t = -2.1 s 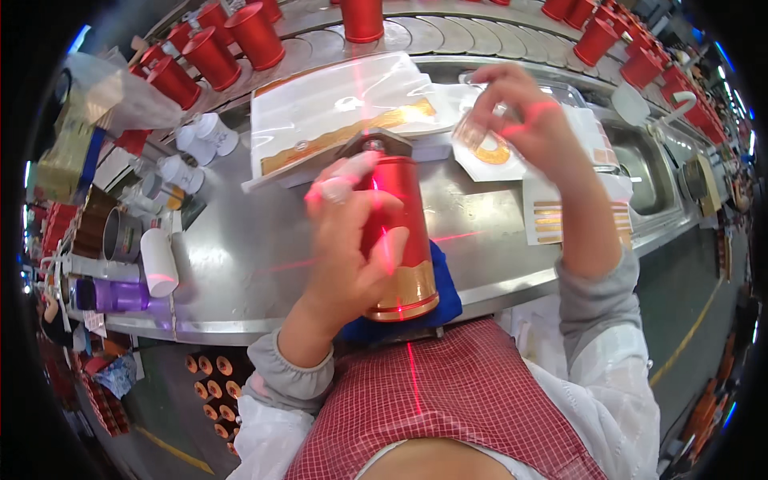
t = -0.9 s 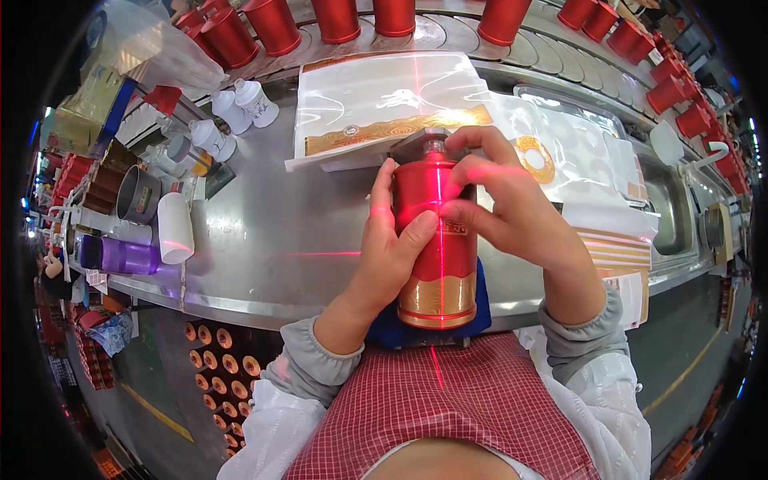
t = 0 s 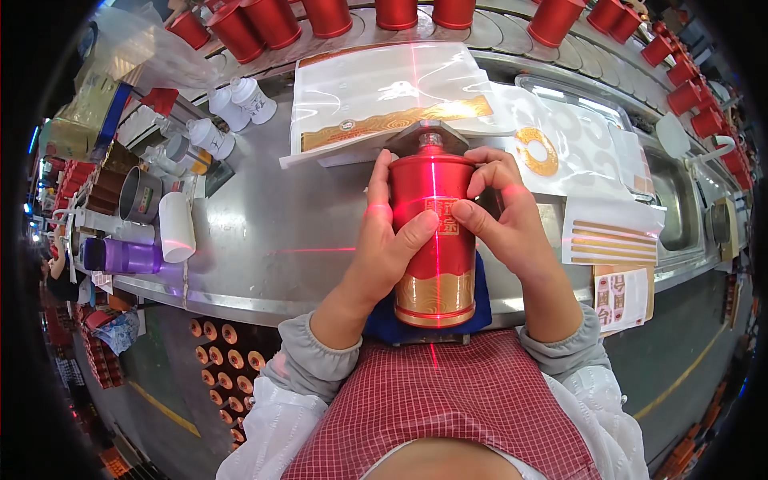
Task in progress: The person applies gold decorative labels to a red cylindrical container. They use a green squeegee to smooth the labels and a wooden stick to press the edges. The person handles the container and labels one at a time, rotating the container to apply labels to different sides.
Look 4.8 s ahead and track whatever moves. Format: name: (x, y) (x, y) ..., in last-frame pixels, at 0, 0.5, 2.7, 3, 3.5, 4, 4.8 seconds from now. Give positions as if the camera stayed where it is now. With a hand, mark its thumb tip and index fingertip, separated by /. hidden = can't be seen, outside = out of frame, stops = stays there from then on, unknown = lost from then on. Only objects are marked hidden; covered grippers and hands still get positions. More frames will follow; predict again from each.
green squeegee: (551, 222) (551, 222) (432, 198) (447, 238) (475, 245) (490, 195) (517, 199)
left hand: (432, 212)/(391, 158) (434, 213)/(390, 158) (393, 198)/(385, 159) (376, 199)/(389, 158) (368, 205)/(367, 151) (417, 274)/(432, 207) (448, 241)/(459, 177)
right hand: (452, 211)/(471, 195) (453, 209)/(472, 194) (456, 211)/(451, 198) (453, 224)/(456, 203) (485, 266)/(483, 246) (481, 219)/(487, 195) (521, 177)/(516, 173)

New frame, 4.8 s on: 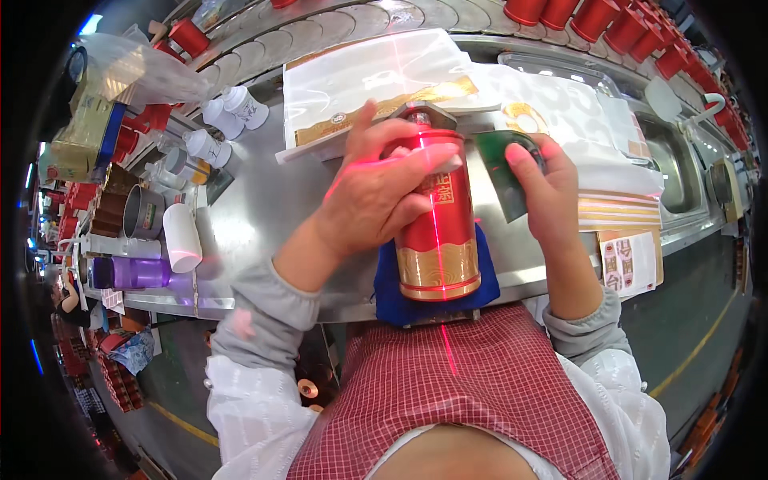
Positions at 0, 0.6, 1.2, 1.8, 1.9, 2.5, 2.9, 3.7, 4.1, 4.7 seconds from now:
red bottle with gold base band: (433, 210) (433, 197) (326, 320) (292, 358) (301, 352) (282, 363) stops
red cylindrical bottle: hidden hidden hidden hidden hidden outside (313, 5) (310, 196) (297, 204) (310, 223)
green squeegee: (509, 168) hidden hidden (375, 226) (409, 212) hidden hidden (364, 176) hidden hidden
square gold character label: (437, 188) (439, 170) hidden hidden hidden hidden hidden hidden hidden hidden
left hand: (442, 211)/(447, 150) (373, 120)/(412, 117) unknown
right hand: (509, 145)/(504, 142) (462, 267)/(471, 202) (292, 349)/(237, 364) (372, 211)/(341, 194) (401, 189)/(369, 170) outside outside (314, 156)/(319, 140) (343, 248)/(327, 176) (356, 248)/(325, 189)

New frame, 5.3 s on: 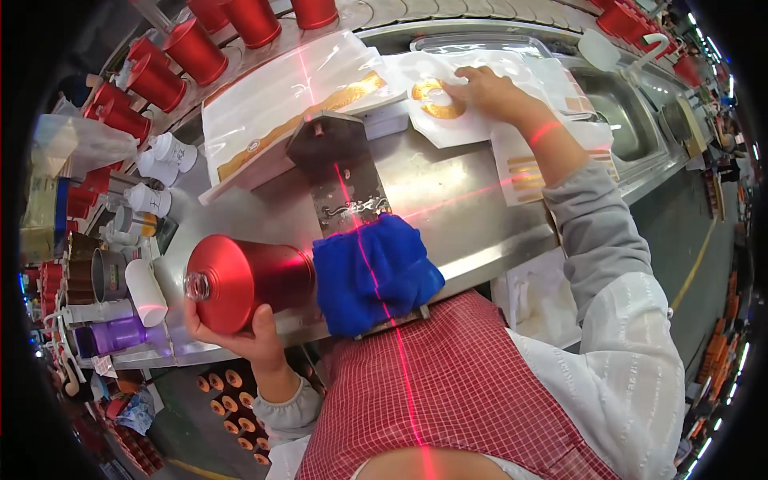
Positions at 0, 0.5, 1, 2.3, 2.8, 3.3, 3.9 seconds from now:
gold ring-shaped label: (438, 98) (449, 67) (474, 48) (238, 276) stops
left hand: (261, 306)/(183, 292) (266, 324)/(184, 310) (307, 317)/(204, 287) (244, 307)/(203, 262) (234, 304)/(198, 261) (235, 304)/(197, 261) (226, 297)/(199, 260)
right hand: (472, 97)/(449, 92) (453, 63)/(454, 53) (478, 38)/(482, 34) (257, 263)/(253, 238) (251, 264)/(240, 229) (250, 268)/(238, 229) (250, 276)/(238, 228)

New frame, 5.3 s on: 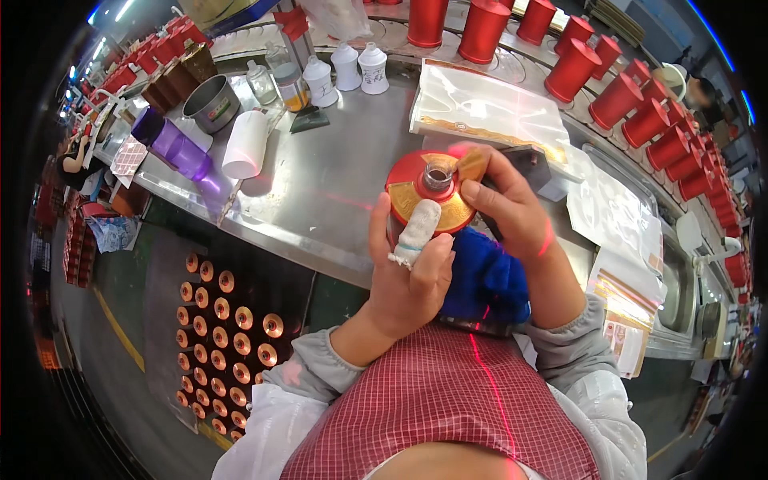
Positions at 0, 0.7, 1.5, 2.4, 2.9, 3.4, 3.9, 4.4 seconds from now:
red cylindrical bottle: (430, 200) (434, 195) (440, 206) (429, 201) (445, 204) (440, 205) (443, 200) (443, 195)
green squeegee: hidden hidden hidden hidden hidden hidden (531, 217) (474, 237)
left hand: (450, 249)/(449, 235) (453, 249)/(448, 237) (459, 230)/(398, 169) (390, 167)/(399, 129) (444, 221)/(422, 158) (438, 249)/(410, 189) (466, 255)/(409, 168) (458, 241)/(403, 137)
right hand: (465, 186)/(454, 164) (468, 198)/(455, 158) (464, 205)/(465, 180) (460, 216)/(461, 167) (457, 251)/(487, 182) (458, 251)/(489, 183) (514, 235)/(521, 200) (501, 256)/(499, 245)

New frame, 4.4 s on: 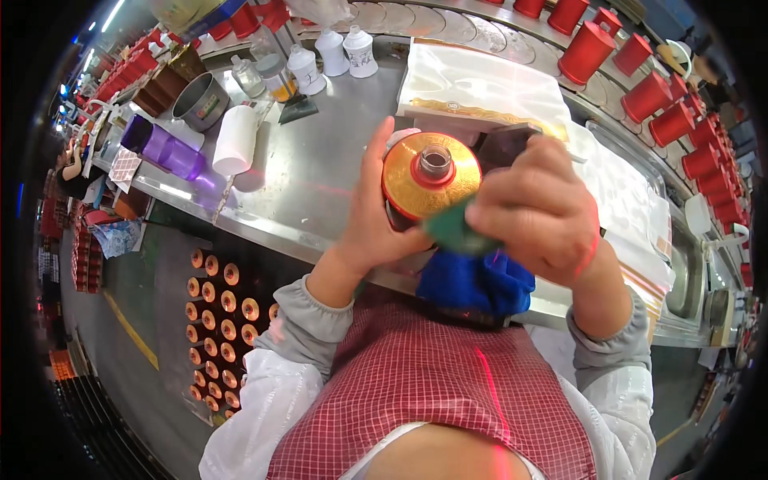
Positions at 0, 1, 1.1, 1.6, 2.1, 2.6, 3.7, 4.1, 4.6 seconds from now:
green squeegee: (460, 228) (483, 161) (480, 159) (477, 160) (464, 134) (464, 126) (464, 119) (467, 110) (457, 140)
gold ring-shaped label: (432, 175) (438, 180) (436, 177) (432, 175) (433, 176) (436, 186) stops
left hand: (448, 230)/(384, 123) (430, 224)/(410, 132) (412, 198)/(410, 130) (454, 219)/(390, 134) (455, 226)/(408, 139) (450, 230)/(414, 141) (441, 233)/(415, 148) (440, 233)/(425, 145) (439, 236)/(402, 146)
right hand: (491, 247)/(486, 236) (484, 142)/(485, 118) (484, 142)/(483, 118) (481, 144)/(484, 118) (468, 128)/(469, 95) (465, 117)/(465, 89) (467, 111)/(468, 87) (454, 122)/(450, 95) (463, 123)/(459, 98)

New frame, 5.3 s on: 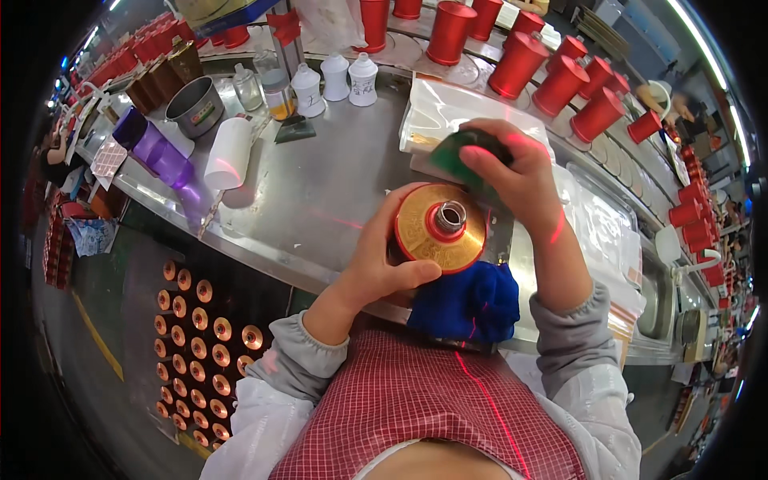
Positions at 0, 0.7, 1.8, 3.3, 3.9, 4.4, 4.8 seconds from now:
red cylindrical bottle: (439, 230) (420, 236) (439, 240) (439, 240) (434, 235) (436, 239) (431, 234)
green squeegee: (468, 157) (427, 179) (438, 165) (456, 176) (454, 171) (441, 180) (470, 314)
gold ring-shaped label: (442, 227) (418, 232) (443, 236) (441, 234) (437, 231) (438, 234) (434, 227)
left hand: (440, 269)/(426, 184) (414, 272)/(388, 183) (429, 270)/(440, 196) (416, 254)/(419, 220) (445, 280)/(404, 188) (441, 279)/(419, 186) (432, 290)/(409, 180)
right hand: (459, 168)/(454, 139) (438, 171)/(437, 143) (429, 163)/(419, 137) (458, 163)/(451, 148) (452, 165)/(449, 145) (436, 161)/(432, 137) (480, 302)/(491, 283)

